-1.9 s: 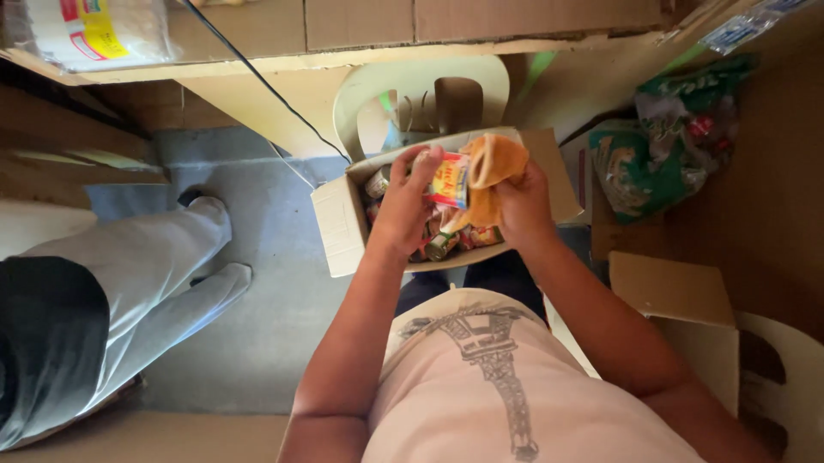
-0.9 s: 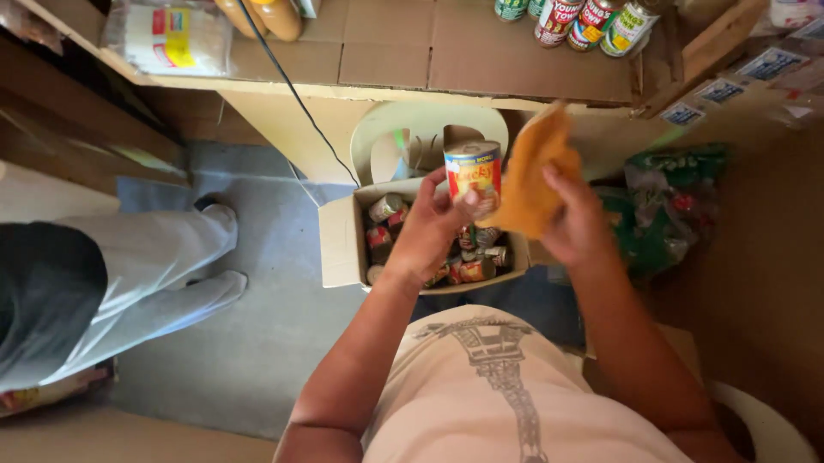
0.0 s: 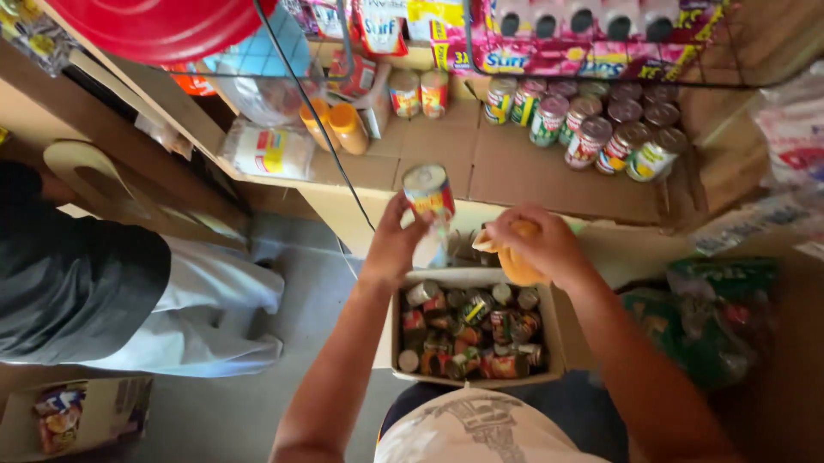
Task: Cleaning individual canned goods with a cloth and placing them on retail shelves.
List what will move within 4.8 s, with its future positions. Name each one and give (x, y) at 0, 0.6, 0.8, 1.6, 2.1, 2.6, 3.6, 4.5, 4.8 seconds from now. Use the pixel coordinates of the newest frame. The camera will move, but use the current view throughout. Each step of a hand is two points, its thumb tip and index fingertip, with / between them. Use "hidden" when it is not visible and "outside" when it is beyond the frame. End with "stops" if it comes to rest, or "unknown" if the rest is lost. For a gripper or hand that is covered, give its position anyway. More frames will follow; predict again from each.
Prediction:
orange cloth: (518, 252) (435, 123) (438, 120) (445, 122) (417, 139) (416, 130) (439, 135) (470, 192) (466, 265)
red and yellow can: (429, 195) (398, 54) (398, 59) (402, 62) (399, 71) (391, 73) (392, 73) (395, 95) hidden
left hand: (429, 215)/(420, 189) (399, 78)/(375, 39) (395, 75)/(379, 44) (407, 78)/(379, 48) (406, 81)/(384, 56) (395, 79)/(381, 58) (400, 85)/(379, 63) (418, 163)/(403, 142) (431, 254)/(432, 245)
right hand: (499, 236)/(498, 230) (417, 106)/(420, 57) (413, 96)/(416, 51) (421, 108)/(422, 42) (401, 116)/(415, 90) (397, 93)/(415, 82) (430, 101)/(450, 93) (453, 159)/(463, 165) (449, 233)/(450, 239)

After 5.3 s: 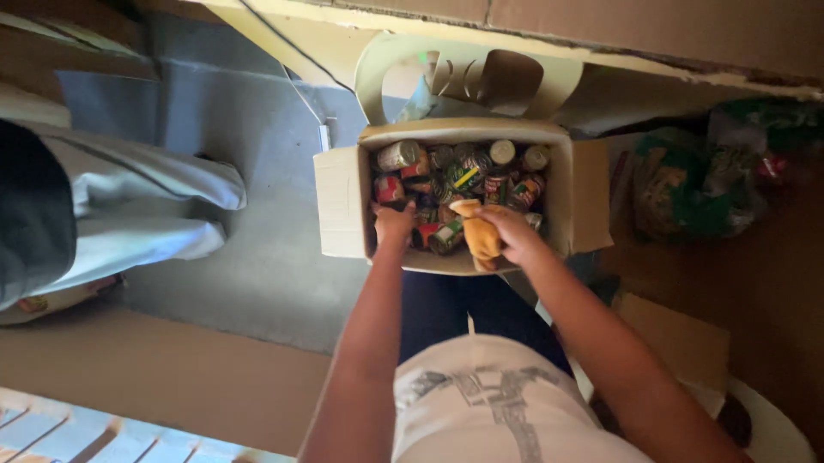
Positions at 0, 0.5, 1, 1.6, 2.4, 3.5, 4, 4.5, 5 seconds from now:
orange cloth: (479, 235) (479, 221) (513, 170) (631, 232) (605, 315) (568, 239) (583, 187) (455, 43) (455, 38)
red and yellow can: (388, 190) (393, 184) (490, 241) (588, 430) (567, 377) (504, 255) (437, 112) outside outside
left hand: (413, 207)/(371, 201) (410, 194)/(372, 190) (487, 240)/(457, 201) (548, 373)/(539, 279) (536, 301)/(537, 238) (475, 208)/(487, 162) (453, 116)/(361, 34) outside outside
right hand: (476, 210)/(473, 213) (481, 194)/(476, 195) (523, 158)/(504, 153) (647, 228)/(627, 204) (596, 338)/(618, 278) (576, 264)/(581, 239) (582, 140)/(604, 108) (428, 12)/outside outside

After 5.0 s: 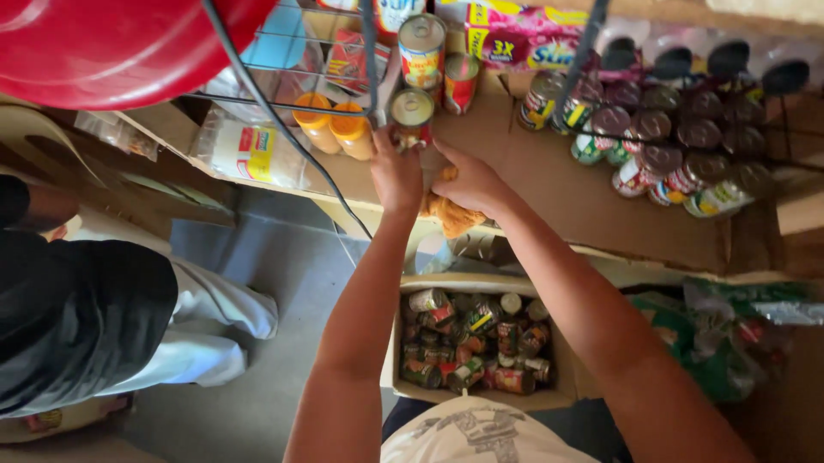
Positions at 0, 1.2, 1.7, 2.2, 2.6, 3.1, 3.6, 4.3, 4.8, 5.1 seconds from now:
orange cloth: (451, 210) (422, 318) (443, 301) (469, 315) (479, 326) (530, 309) (566, 330) (637, 309) stops
white and yellow-green can: (427, 300) hidden (431, 308) (451, 304) (473, 299) (504, 319) (553, 363) (696, 227) (706, 212) (683, 216)
left hand: (416, 143)/(392, 127) (405, 317)/(408, 291) (440, 320)/(433, 289) (454, 304)/(449, 292) (464, 307)/(475, 296) (510, 316)/(497, 277) (546, 338)/(542, 301) (675, 232)/(680, 194) (648, 225)/(660, 198) (642, 239)/(649, 209)
right hand: (436, 187)/(437, 136) (420, 300)/(423, 299) (441, 296)/(445, 287) (478, 330)/(480, 295) (494, 343)/(497, 309) (526, 320)/(525, 306) (575, 316)/(570, 294) (630, 275)/(693, 230) (629, 270)/(691, 229) (631, 276)/(679, 240)

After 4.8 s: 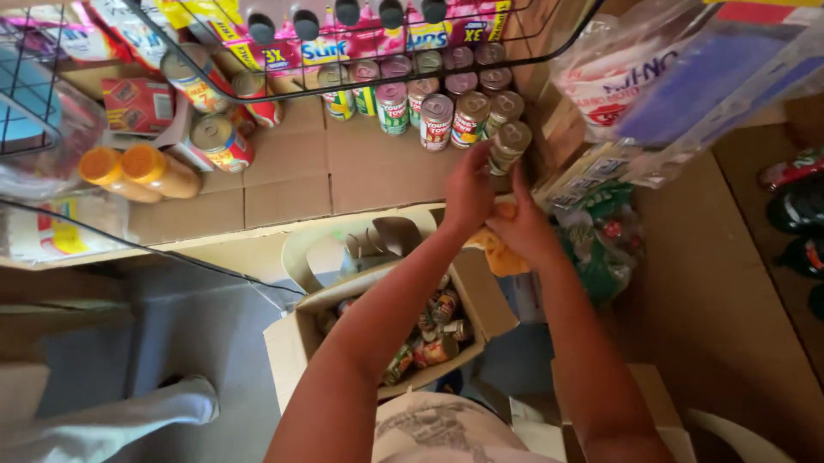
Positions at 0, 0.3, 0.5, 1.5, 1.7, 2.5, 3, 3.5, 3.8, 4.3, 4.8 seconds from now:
orange cloth: (500, 247) (502, 251) (485, 250) (367, 337) (372, 326) (397, 273) (397, 276) (378, 270) (327, 216) (289, 168) (303, 183)
red and yellow can: hidden hidden (346, 302) (351, 330) (348, 321) (358, 333) (347, 313) (271, 227) (255, 177) (241, 128) (251, 135)
left hand: (487, 170)/(486, 142) (489, 183)/(484, 155) (449, 201)/(440, 183) (356, 322)/(345, 327) (354, 315)/(348, 319) (366, 333)/(361, 293) (345, 296)/(343, 270) (311, 234)/(259, 202) (290, 179)/(228, 162) (214, 162)/(177, 146) (236, 184)/(180, 160)
right hand: (484, 217)/(519, 161) (490, 221)/(518, 173) (485, 223)/(484, 212) (362, 335)/(362, 326) (369, 321)/(369, 319) (397, 265)/(391, 255) (390, 280)/(389, 271) (345, 263)/(338, 210) (294, 201)/(299, 172) (246, 158)/(264, 124) (269, 173)/(289, 153)

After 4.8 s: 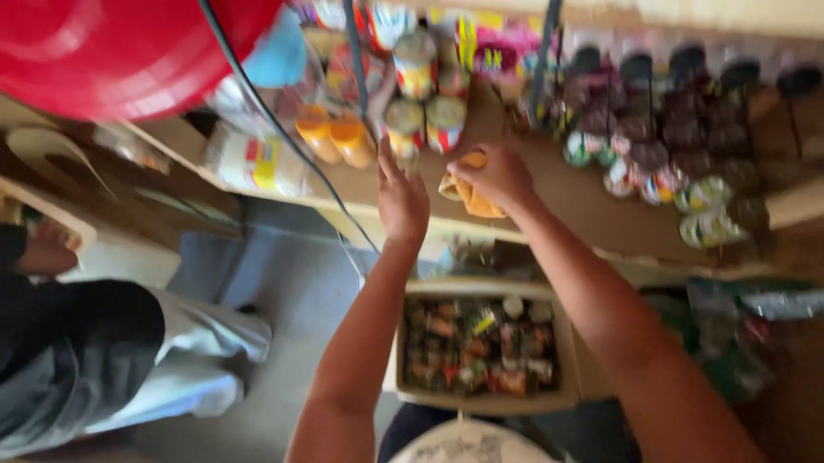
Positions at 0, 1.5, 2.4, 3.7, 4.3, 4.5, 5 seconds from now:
orange cloth: (474, 190) (510, 312) (561, 301) (546, 300) (563, 244) stops
green sardine can: (484, 323) (483, 318) (497, 291) (521, 278) (549, 141) (551, 139) (536, 136)
left hand: (417, 174)/(384, 137) (494, 331)/(478, 305) (498, 277)/(488, 251) (506, 242)/(522, 238) (554, 144)/(548, 111) (551, 149)/(541, 124) (545, 161)/(536, 133)
right hand: (449, 172)/(469, 157) (501, 309)/(503, 298) (563, 287)/(565, 270) (544, 262)/(556, 264) (540, 207)/(565, 153) (547, 208)/(586, 159) (553, 202)/(581, 172)

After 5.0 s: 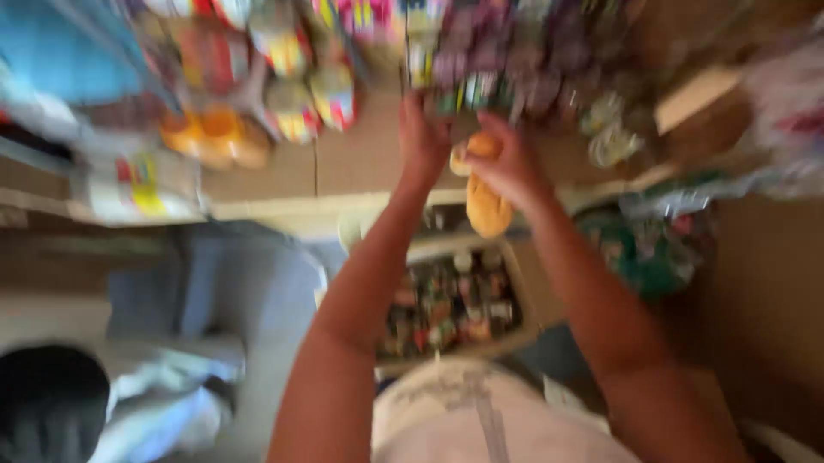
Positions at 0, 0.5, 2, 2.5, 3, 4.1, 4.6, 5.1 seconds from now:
orange cloth: (485, 190) (492, 293) (463, 306) (462, 269) (496, 272) (442, 176) (467, 229) (429, 198)
green sardine can: hidden hidden (419, 271) (449, 287) (437, 257) (422, 176) (429, 176) (376, 124)
left hand: (446, 117)/(428, 90) (433, 286)/(419, 272) (456, 277)/(406, 247) (463, 306)/(444, 266) (448, 250)/(414, 220) (439, 187)/(417, 148) (441, 193)/(413, 151) (390, 145)/(363, 112)
right hand: (462, 156)/(481, 119) (458, 277)/(467, 265) (459, 265)/(443, 259) (454, 265)/(453, 255) (501, 254)/(505, 248) (436, 187)/(437, 173) (447, 210)/(453, 158) (398, 181)/(392, 149)

